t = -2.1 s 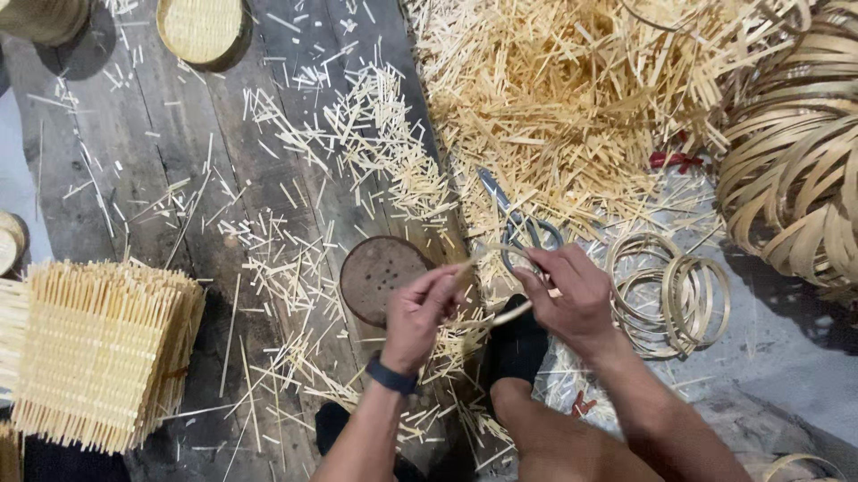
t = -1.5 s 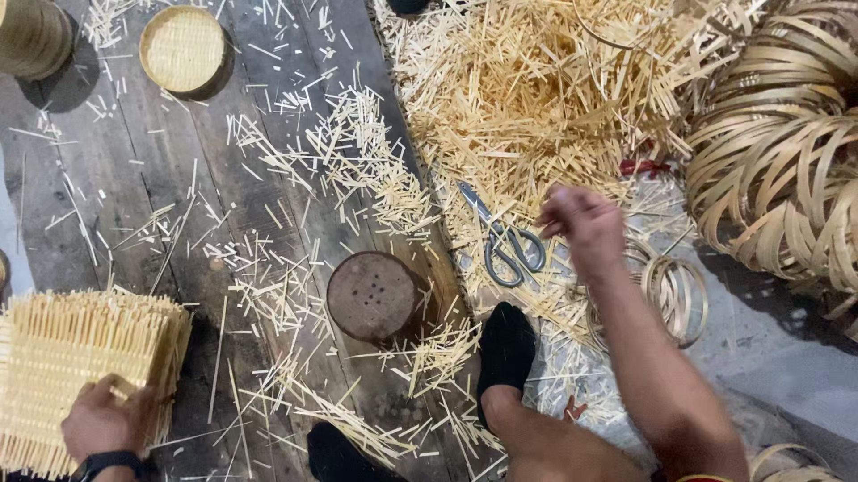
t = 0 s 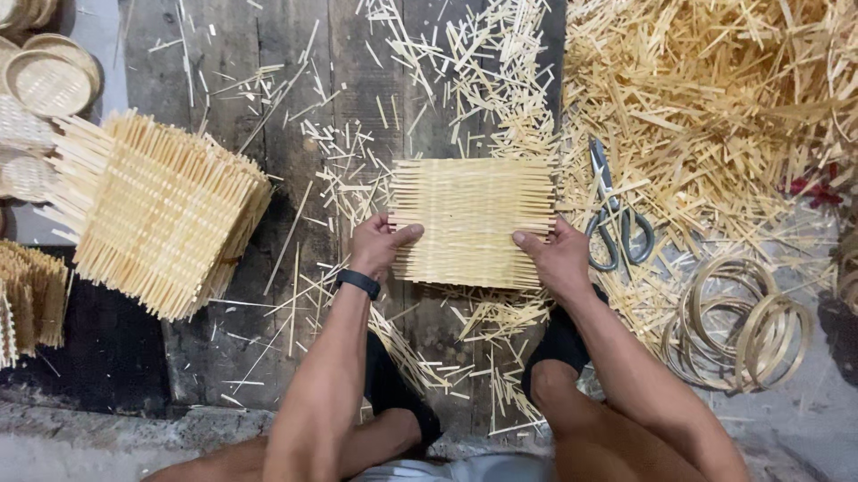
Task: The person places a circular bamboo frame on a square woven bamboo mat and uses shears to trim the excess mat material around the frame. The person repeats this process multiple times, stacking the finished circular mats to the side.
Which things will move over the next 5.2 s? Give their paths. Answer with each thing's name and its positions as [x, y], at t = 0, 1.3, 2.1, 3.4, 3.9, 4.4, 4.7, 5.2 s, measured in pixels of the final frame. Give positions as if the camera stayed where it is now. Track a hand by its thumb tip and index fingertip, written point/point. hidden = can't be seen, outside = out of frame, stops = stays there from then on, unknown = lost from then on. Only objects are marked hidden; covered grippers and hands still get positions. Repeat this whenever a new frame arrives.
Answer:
square woven bamboo mat: [472, 224] [515, 209] stops
bamboo strip hoop: hidden outside [646, 165] [561, 314] [577, 346] [571, 245] [551, 179] [529, 183]
left hand: [418, 230]/[407, 218] [419, 197]/[384, 176] [605, 183]/[626, 196] [486, 193]/[514, 206] [521, 178]/[520, 225] [494, 171]/[506, 211] [441, 146]/[455, 184] [420, 134]/[422, 181]
right hand: [516, 235]/[522, 217] [845, 355]/[850, 346] outside [716, 192]/[676, 182] [571, 190]/[612, 228] [625, 154]/[623, 198] [694, 196]/[624, 232] [639, 206]/[618, 277]

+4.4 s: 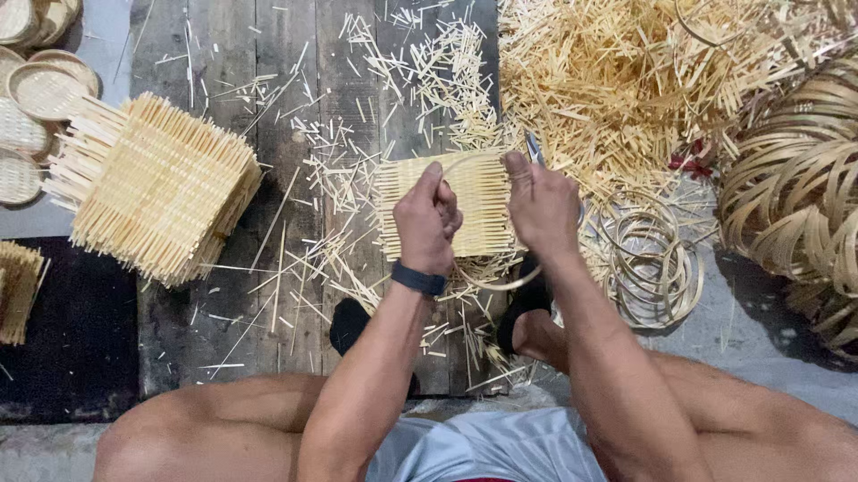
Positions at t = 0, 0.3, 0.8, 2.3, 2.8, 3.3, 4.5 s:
square woven bamboo mat: [463, 204] [463, 204] [463, 204] [463, 204] [463, 204] [463, 204] [437, 208]
bamboo strip hoop: [489, 221] [470, 170] [456, 178] [437, 228] [440, 229] [445, 227] [440, 237]
left hand: [432, 167]/[442, 194] [393, 153]/[405, 178] [376, 150]/[379, 183] [398, 232]/[390, 230] [397, 234]/[389, 229] [433, 196]/[428, 185] [434, 194]/[427, 204]
right hand: [513, 153]/[520, 194] [557, 176]/[521, 203] [528, 189]/[523, 237] [477, 223]/[482, 214] [479, 225]/[481, 219] [439, 269]/[447, 277] [452, 187]/[462, 196]

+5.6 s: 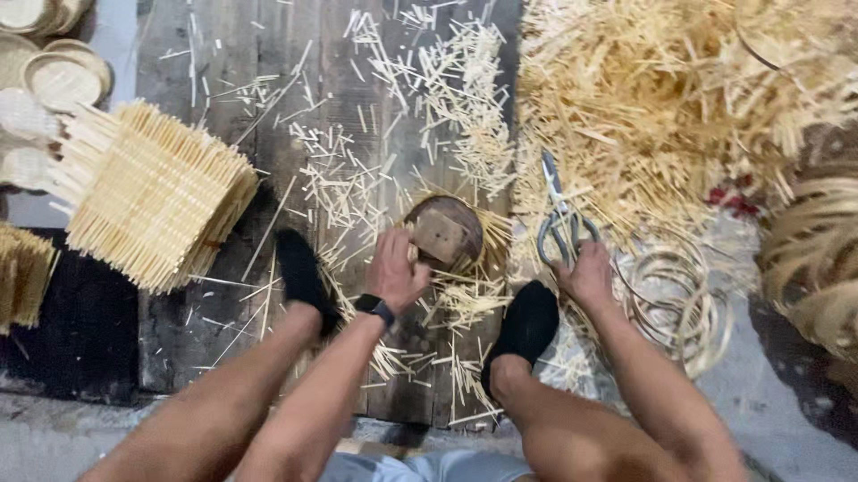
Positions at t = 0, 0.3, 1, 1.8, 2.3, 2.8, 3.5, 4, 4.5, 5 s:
square woven bamboo mat: [463, 254] [471, 233] [451, 198] [450, 206] [458, 208] [449, 211] [447, 203] [452, 203] [467, 219] hidden
round wooden mold block: [444, 234] [437, 230] [453, 228] [461, 239] [459, 242] [456, 246] [455, 239] [453, 243] [454, 247] [459, 254]
large metal shears: [562, 214] [545, 216] [513, 227] [517, 223] [522, 226] [520, 227] [517, 226] [514, 228] [505, 225] [509, 233]
left hand: [420, 266]/[411, 235] [470, 246]/[419, 198] [479, 251]/[443, 202] [475, 262]/[448, 208] [455, 278]/[469, 220] [468, 290]/[479, 240] [469, 272]/[452, 210] [466, 266]/[443, 211] [476, 273]/[475, 229] [461, 299]/[490, 261]
right hand: [552, 261]/[577, 241] [550, 262]/[568, 240] [516, 257]/[549, 246] [533, 246]/[553, 238] [541, 247]/[554, 234] [531, 249]/[552, 235] [535, 247]/[551, 233] [525, 254]/[550, 234] [530, 244]/[541, 238] [528, 250]/[548, 245]

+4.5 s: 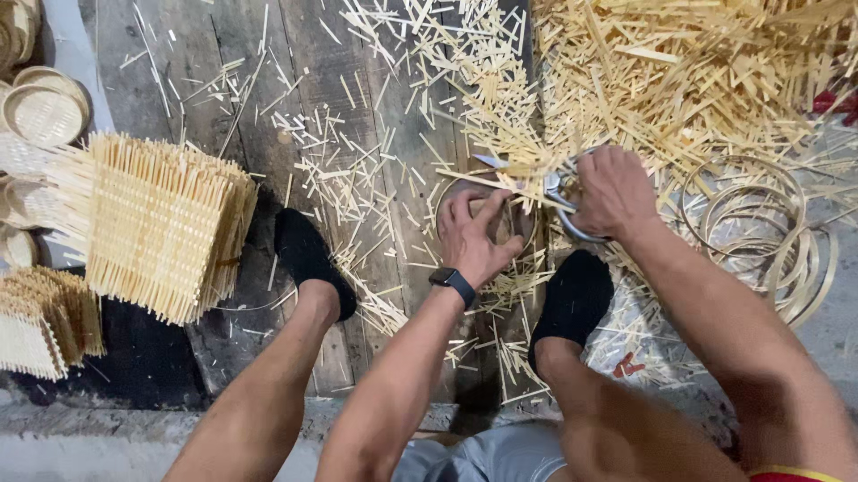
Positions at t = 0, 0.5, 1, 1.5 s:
round wooden mold block: [487, 218] [493, 225] [488, 233] [492, 239]
large metal shears: [550, 181] [555, 190] [630, 141] [624, 149]
left hand: [515, 245]/[510, 194] [500, 276]/[531, 230] [478, 189]/[471, 183] [470, 182]/[466, 185]
right hand: [585, 195]/[599, 185] [582, 203]/[608, 194] [600, 199]/[626, 172] [532, 220]/[545, 220]

